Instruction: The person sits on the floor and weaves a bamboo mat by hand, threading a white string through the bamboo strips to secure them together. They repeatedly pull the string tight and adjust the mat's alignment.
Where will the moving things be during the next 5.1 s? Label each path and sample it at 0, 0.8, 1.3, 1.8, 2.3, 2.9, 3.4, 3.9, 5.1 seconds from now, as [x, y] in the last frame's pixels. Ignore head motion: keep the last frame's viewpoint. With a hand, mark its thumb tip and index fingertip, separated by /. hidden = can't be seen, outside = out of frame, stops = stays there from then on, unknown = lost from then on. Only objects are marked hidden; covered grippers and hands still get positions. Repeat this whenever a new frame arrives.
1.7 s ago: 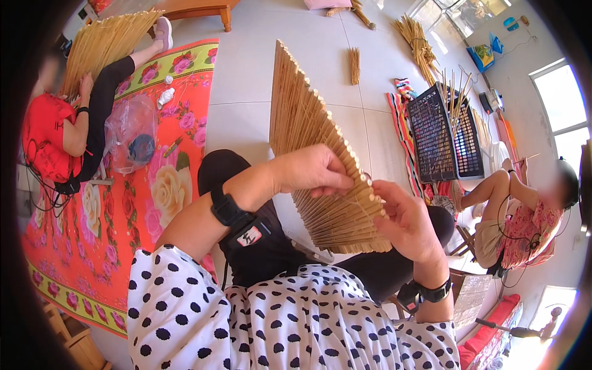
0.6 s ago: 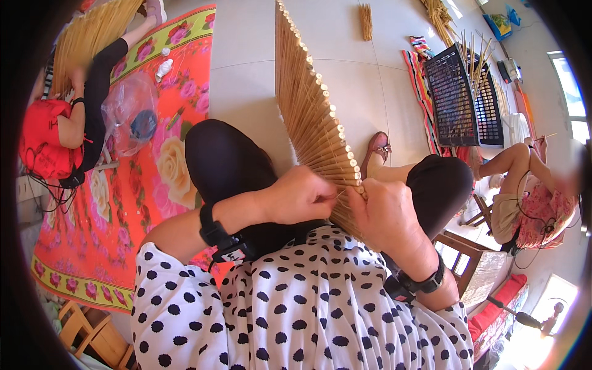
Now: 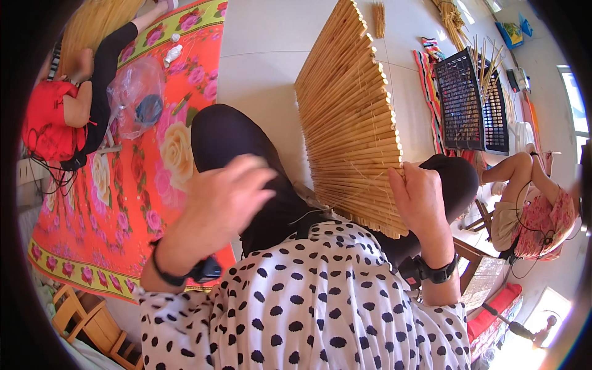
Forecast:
bamboo stick mat: [350, 129] [350, 127] [346, 131] [351, 122] [339, 124] [313, 127] [319, 128] [322, 131] [353, 127]
white string: [305, 216] [260, 202] [288, 185] [235, 207] [223, 206] [265, 217] [245, 218] [249, 221] [240, 203]
left hand: [266, 197]/[266, 181] [170, 232]/[165, 233] [260, 174]/[265, 148] [368, 162]/[362, 184] [338, 149]/[337, 171] [310, 154]/[300, 148] [291, 158]/[287, 181] [298, 165]/[295, 175] [385, 174]/[378, 180]
right hand: [391, 169]/[405, 182] [389, 169]/[401, 178] [383, 168]/[393, 179] [390, 172]/[399, 181] [363, 184]/[373, 186] [342, 184]/[336, 184] [345, 209]/[332, 185] [353, 232]/[338, 193] [395, 176]/[408, 187]

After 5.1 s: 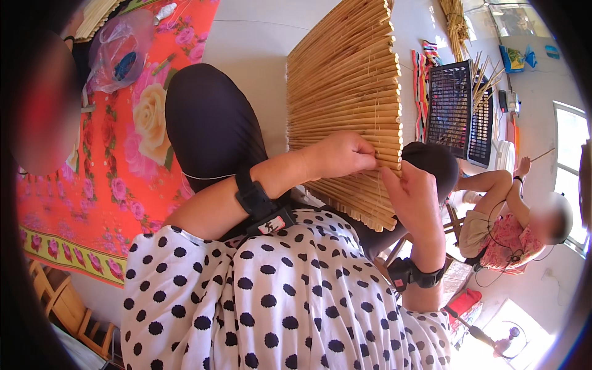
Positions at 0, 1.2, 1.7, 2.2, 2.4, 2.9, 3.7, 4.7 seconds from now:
white string: [211, 178] [238, 178] [240, 181] [220, 178] [204, 179] [242, 173] [240, 158] [177, 222]
left hand: [372, 165]/[363, 170] [384, 171]/[369, 173] [377, 175]/[363, 174] [374, 163]/[364, 161] [363, 147]/[357, 144] [117, 137]/[123, 132] [223, 168]/[224, 164] [166, 149]/[161, 151]
right hand: [383, 169]/[395, 182] [394, 164]/[401, 170] [389, 161]/[397, 165] [391, 165]/[395, 165] [390, 168]/[394, 167] [403, 159]/[405, 161] [405, 151]/[409, 160] [390, 162]/[396, 165]

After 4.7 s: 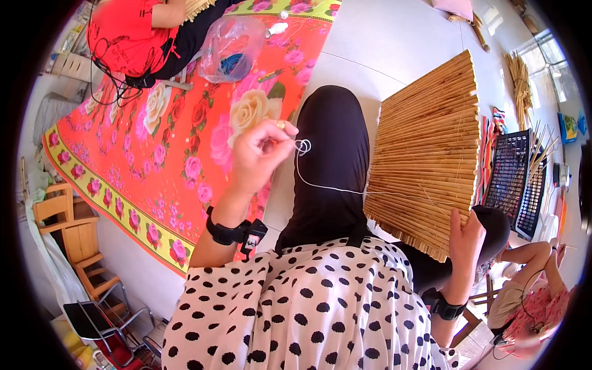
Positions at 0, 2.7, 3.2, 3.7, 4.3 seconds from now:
bamboo stick mat: [427, 157] [444, 148] [440, 157] [434, 157] [433, 159]
white string: [319, 186] hidden hidden hidden [350, 170]
right hand: [456, 208]/[459, 213] [431, 201]/[439, 213] [440, 212]/[448, 218] [446, 217]/[452, 224] [453, 221]/[455, 224]

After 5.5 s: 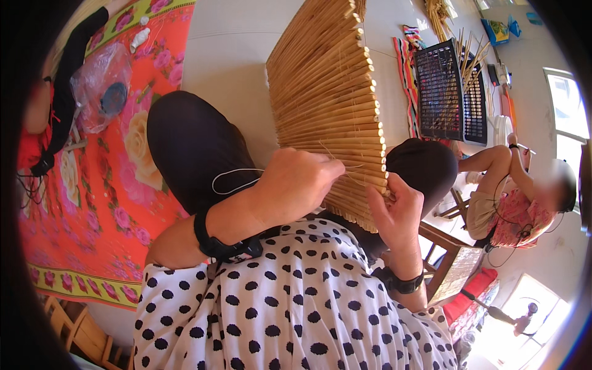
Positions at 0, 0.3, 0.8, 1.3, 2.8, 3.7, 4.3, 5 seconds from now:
bamboo stick mat: [328, 111] [321, 114] [310, 110] [317, 111] [340, 101] [341, 112] stops
white string: [231, 172] [222, 176] [286, 171] hidden hidden [244, 163] [368, 161] [367, 161]
left hand: [331, 178]/[336, 173] [300, 184]/[309, 177] [275, 186]/[290, 178] [272, 185]/[282, 181] [348, 167]/[347, 163] [330, 172]/[336, 165] [346, 173]/[351, 168] [344, 172]/[351, 168]
right hand: [367, 187]/[373, 178] [343, 234]/[353, 179] [328, 250]/[337, 186] [327, 252]/[342, 186] [361, 181]/[375, 191] [380, 171]/[389, 184] stops

